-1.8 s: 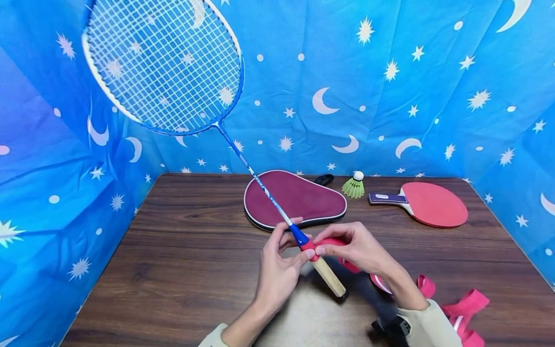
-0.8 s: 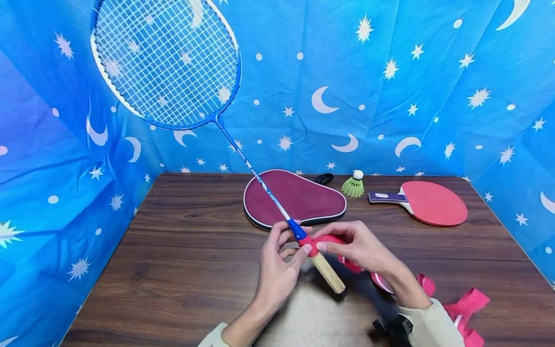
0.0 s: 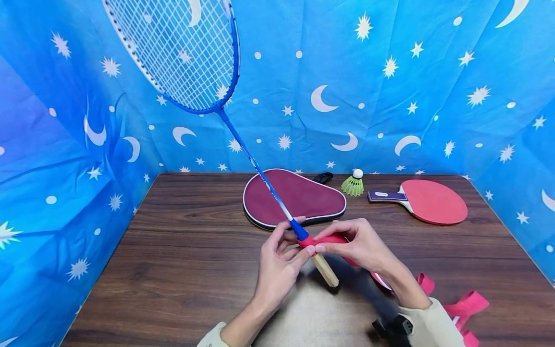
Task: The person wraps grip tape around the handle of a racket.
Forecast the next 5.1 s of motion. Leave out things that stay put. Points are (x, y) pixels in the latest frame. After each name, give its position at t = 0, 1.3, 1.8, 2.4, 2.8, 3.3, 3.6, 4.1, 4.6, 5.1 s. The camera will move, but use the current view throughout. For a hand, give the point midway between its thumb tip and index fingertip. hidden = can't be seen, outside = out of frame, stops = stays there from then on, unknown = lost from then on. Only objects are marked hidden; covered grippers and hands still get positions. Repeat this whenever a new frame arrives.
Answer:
blue and white badminton racket: (219, 110) (230, 110) (219, 113) (232, 103) (226, 107) (226, 102) (223, 104) (236, 105) (234, 98) (235, 96)

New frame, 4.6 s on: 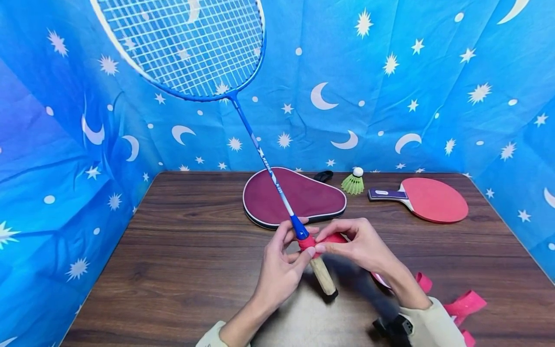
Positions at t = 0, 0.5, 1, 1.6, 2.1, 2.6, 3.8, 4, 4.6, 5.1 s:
blue and white badminton racket: (233, 96) (234, 95) (237, 93) (222, 104) (213, 112) (228, 101) (210, 116) (216, 110) (227, 105) (226, 102)

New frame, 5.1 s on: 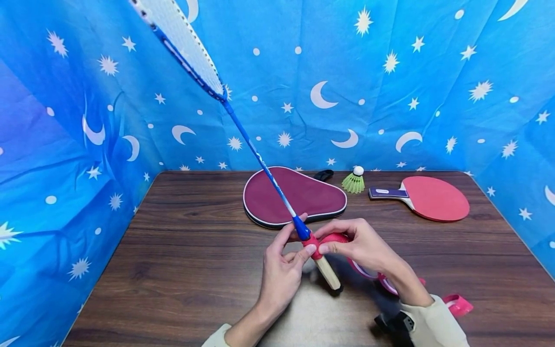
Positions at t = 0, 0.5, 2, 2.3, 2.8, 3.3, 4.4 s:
blue and white badminton racket: (225, 102) (235, 98) (195, 129) (200, 123) (200, 125) (193, 143) (196, 142)

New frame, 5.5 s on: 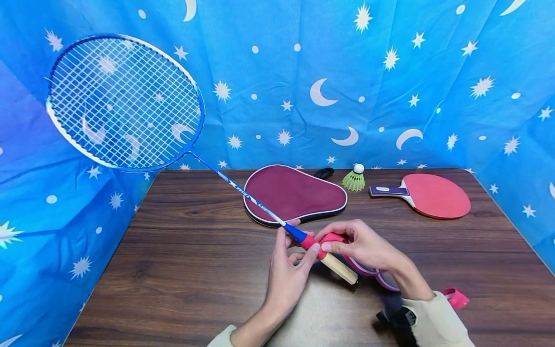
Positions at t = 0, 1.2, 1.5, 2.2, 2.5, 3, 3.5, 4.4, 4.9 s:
blue and white badminton racket: (189, 149) (187, 159) (188, 162) (182, 172) (182, 170) (184, 168) (191, 160) (181, 165) (172, 174)
pink grip tape: (333, 238) (335, 241) (336, 241) (334, 242) (335, 240) (332, 243) (331, 250) (330, 248) (333, 244)
right hand: (323, 242) (325, 246) (328, 248) (328, 248) (328, 245) (326, 246) (324, 256) (322, 252) (327, 248)

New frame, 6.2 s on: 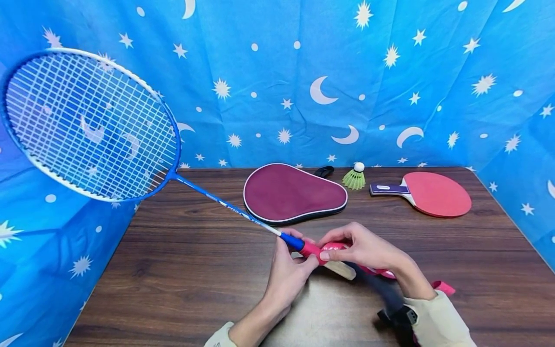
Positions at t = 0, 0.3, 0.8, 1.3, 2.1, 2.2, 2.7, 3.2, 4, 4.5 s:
blue and white badminton racket: (174, 175) (173, 177) (170, 182) (183, 172) (179, 169) (180, 169) (184, 168) (188, 160) (199, 148) (192, 157)
left hand: (315, 244) (315, 241) (311, 242) (301, 232) (295, 230) (295, 230) (297, 230) (297, 229) (305, 224) (304, 234)

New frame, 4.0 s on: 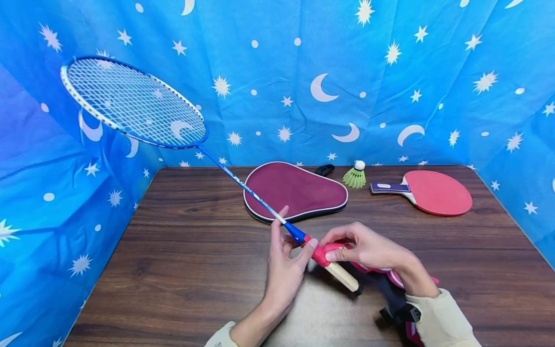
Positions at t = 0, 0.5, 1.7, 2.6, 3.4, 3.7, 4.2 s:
blue and white badminton racket: (199, 146) (192, 155) (189, 153) (195, 150) (206, 133) (213, 131) (215, 142)
pink grip tape: (334, 248) (335, 245) (343, 240) (339, 246) stops
left hand: (305, 223) (305, 233) (304, 232) (305, 232) (312, 228) (312, 233) (314, 235)

